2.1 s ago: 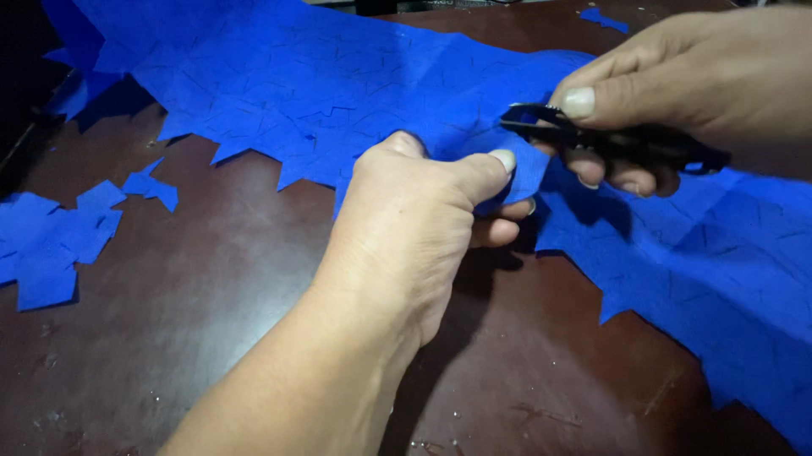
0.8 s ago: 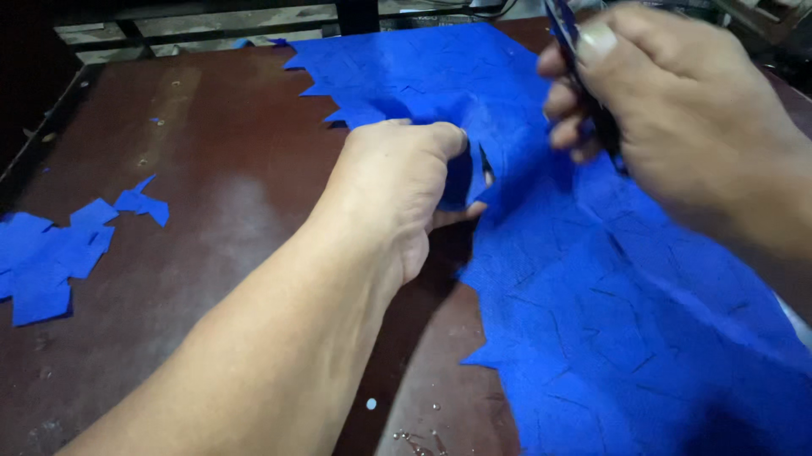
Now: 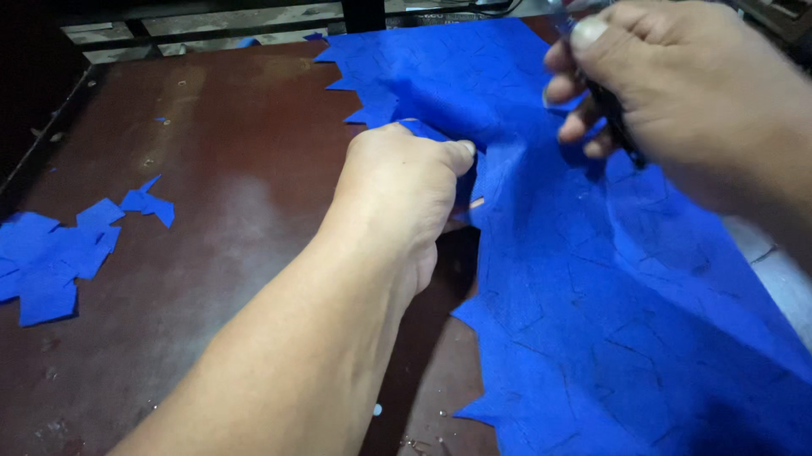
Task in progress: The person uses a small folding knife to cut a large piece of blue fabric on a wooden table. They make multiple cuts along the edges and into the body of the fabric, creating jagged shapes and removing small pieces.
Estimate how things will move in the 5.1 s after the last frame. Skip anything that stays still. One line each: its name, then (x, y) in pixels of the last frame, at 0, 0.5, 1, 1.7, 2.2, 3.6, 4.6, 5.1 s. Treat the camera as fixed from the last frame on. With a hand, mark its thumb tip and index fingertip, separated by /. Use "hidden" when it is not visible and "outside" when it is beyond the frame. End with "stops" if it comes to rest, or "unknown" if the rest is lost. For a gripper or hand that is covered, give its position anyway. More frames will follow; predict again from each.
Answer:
large blue fabric sheet: (584, 241) (580, 233) (564, 217) (568, 228) (556, 225) (549, 224) (552, 228) (554, 232)
black thread snips: (603, 99) (511, 79) (541, 17) (580, 125) (565, 135) (544, 132) (534, 133) (524, 134)
left hand: (480, 146)/(457, 142) (479, 152)/(441, 137) (468, 135)/(447, 128) (453, 119)/(424, 134) (447, 112)/(417, 136) (465, 131)/(431, 136) (475, 146)/(449, 136) (477, 145)/(447, 136)
right hand: (580, 23)/(552, 70) (521, 82)/(526, 76) (548, 29)/(554, 52) (527, 95)/(514, 154) (503, 114)/(508, 174) (480, 118)/(501, 163) (473, 120)/(500, 163) (463, 122)/(504, 158)

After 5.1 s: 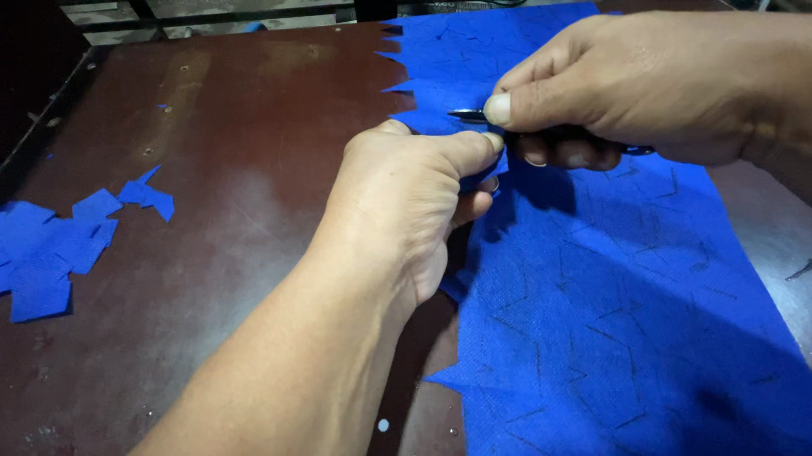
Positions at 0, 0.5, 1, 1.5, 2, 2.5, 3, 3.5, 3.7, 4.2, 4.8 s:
large blue fabric sheet: (590, 241) (597, 246) (564, 271) (564, 271) (564, 271) (564, 271) (564, 271) (564, 271) (564, 271) (584, 265) (579, 278)
black thread snips: (552, 130) (528, 130) (545, 124) (566, 162) (553, 120) (581, 168) (555, 120) (610, 158) (609, 158) (600, 165) (609, 110)
small blue fabric piece: hidden (465, 134) (468, 133) (467, 126) (472, 68) (466, 99) (481, 124) (505, 133) (508, 144) (487, 111) (515, 159)
left hand: (503, 142)/(471, 131) (515, 153)/(488, 138) (515, 146)/(501, 133) (488, 115)/(472, 136) (496, 86)/(478, 104) (492, 115)/(482, 120) (498, 149)/(488, 153) (509, 168)/(491, 175) (516, 175)/(503, 181) (515, 133)/(524, 125) (521, 162)/(512, 151)
right hand: (486, 116)/(529, 156) (469, 117)/(512, 156) (485, 91)/(505, 144) (541, 101)/(514, 131) (554, 72)/(530, 101) (559, 105)/(529, 129) (547, 70)/(525, 87) (608, 86)/(573, 103) (608, 90)/(571, 113) (576, 193)/(577, 164) (585, 113)/(582, 147)

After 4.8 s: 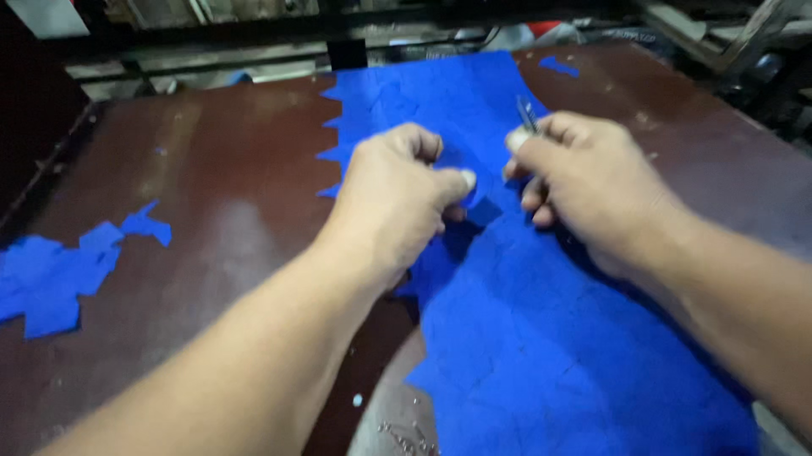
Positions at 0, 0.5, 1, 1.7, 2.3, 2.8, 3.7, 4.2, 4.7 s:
large blue fabric sheet: (520, 266) (497, 249) stops
black thread snips: (530, 129) (547, 167) (524, 144) (500, 182) (500, 168) (503, 175) (490, 166) stops
small blue fabric piece: (459, 171) (457, 169) (444, 154) (447, 155) (449, 135) stops
left hand: (465, 173)/(456, 165) (459, 164)/(448, 148) (440, 143)/(426, 145) (433, 145)/(424, 133) (438, 130)/(429, 121) (438, 129)/(433, 129) (447, 143)/(434, 123) stops
right hand: (512, 132)/(513, 159) (534, 129)/(508, 124) (520, 125)/(498, 130) (490, 142)/(466, 160) (491, 136)/(465, 150) (485, 134)/(469, 161) (475, 138)/(481, 170) stops

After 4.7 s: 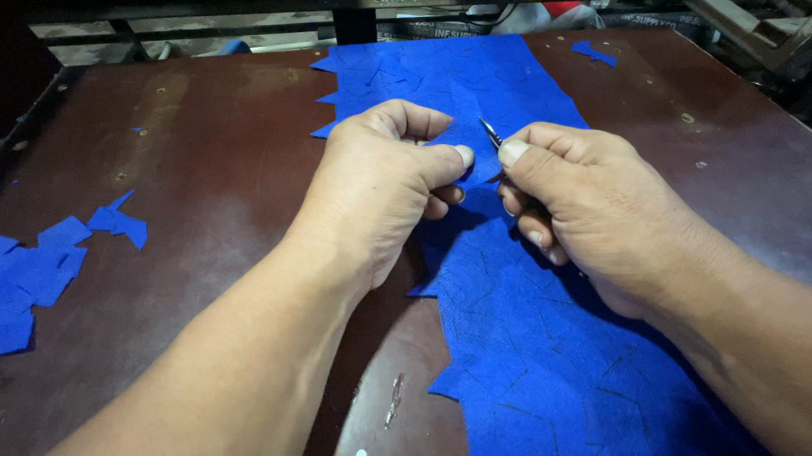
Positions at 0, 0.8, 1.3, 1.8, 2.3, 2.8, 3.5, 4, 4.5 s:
black thread snips: (518, 177) (585, 168) (556, 181) (528, 186) (534, 185) (534, 189) (522, 186) (522, 185) (531, 197)
small blue fabric piece: (473, 142) (507, 145) (481, 121) (477, 118) (475, 120) (472, 119) (466, 127) (466, 126) (429, 106)
left hand: (472, 154)/(455, 128) (503, 165)/(479, 143) (447, 129)/(422, 129) (454, 119)/(426, 131) (476, 141)/(444, 129) (467, 132)/(437, 126) (448, 118)/(430, 107) (453, 123)/(435, 114) (403, 119)/(403, 94)
right hand: (501, 147)/(508, 186) (527, 144)/(558, 130) (551, 123)/(506, 144) (516, 133)/(483, 165) (518, 127)/(507, 184) (513, 132)/(498, 173) (505, 139)/(481, 172) stops

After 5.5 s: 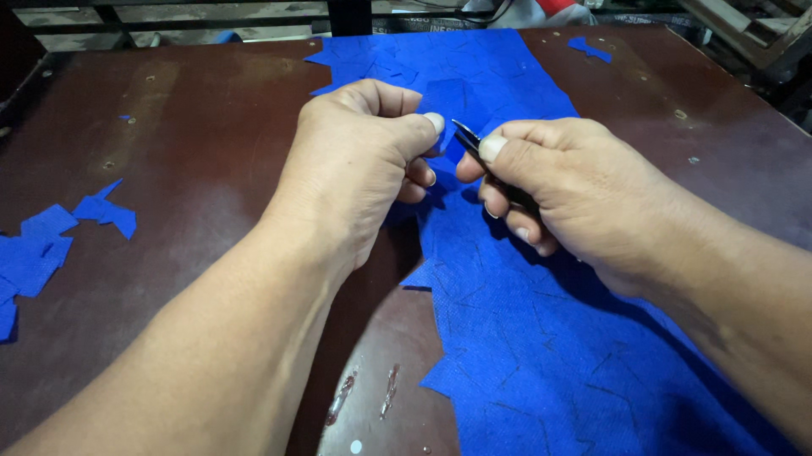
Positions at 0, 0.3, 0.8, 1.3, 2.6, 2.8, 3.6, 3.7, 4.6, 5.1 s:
small blue fabric piece: (450, 111) (450, 111) (451, 112) (451, 113) (454, 90) (457, 95) (467, 105) (467, 104) (449, 107) (471, 103)
left hand: (438, 121)/(426, 116) (439, 122)/(427, 118) (442, 127)/(423, 126) (443, 130)/(429, 120) (446, 93)/(431, 105) (454, 97)/(430, 110) (462, 109)/(444, 116) (462, 108)/(442, 115) (434, 114)/(414, 109) (462, 118)/(442, 108)
right hand: (484, 139)/(463, 177) (481, 144)/(463, 178) (483, 149)/(463, 177) (481, 152)/(464, 177) (495, 130)/(498, 180) (500, 125)/(482, 165) (494, 131)/(493, 174) (493, 130)/(495, 173) (497, 130)/(470, 163) (494, 129)/(473, 166)

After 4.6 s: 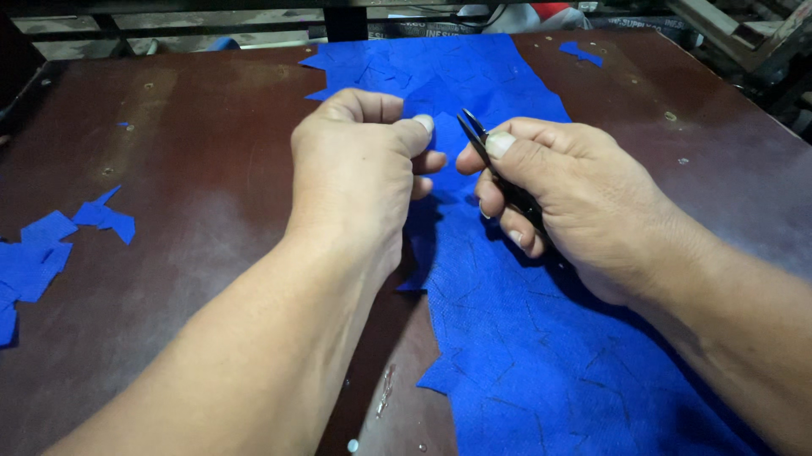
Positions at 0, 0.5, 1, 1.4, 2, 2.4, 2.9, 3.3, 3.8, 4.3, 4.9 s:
black thread snips: (513, 190) (508, 188) (508, 185) (507, 186) (499, 178) (500, 180) (500, 182) (499, 180) (520, 190) (525, 192) (527, 189)
small blue fabric piece: (441, 111) (462, 107) (458, 111) (457, 105) (463, 104) (464, 105) (465, 107) (467, 106) (439, 118) (446, 117) (450, 126)
left hand: (427, 118)/(407, 114) (454, 122)/(434, 112) (444, 124)/(427, 108) (448, 111)/(433, 113) (453, 118)/(442, 123) (457, 118)/(444, 125) (464, 115)/(452, 127) (468, 117)/(454, 128) (428, 114)/(426, 99) (432, 120)/(430, 110) (440, 124)/(430, 119)
right hand: (488, 134)/(462, 166) (485, 132)/(465, 169) (488, 131)/(476, 168) (486, 136)/(458, 167) (481, 134)/(474, 175) (482, 135)/(477, 174) (483, 135)/(485, 175) (482, 136)/(486, 174) (500, 130)/(471, 157) (504, 127)/(472, 153) (510, 125)/(476, 145)

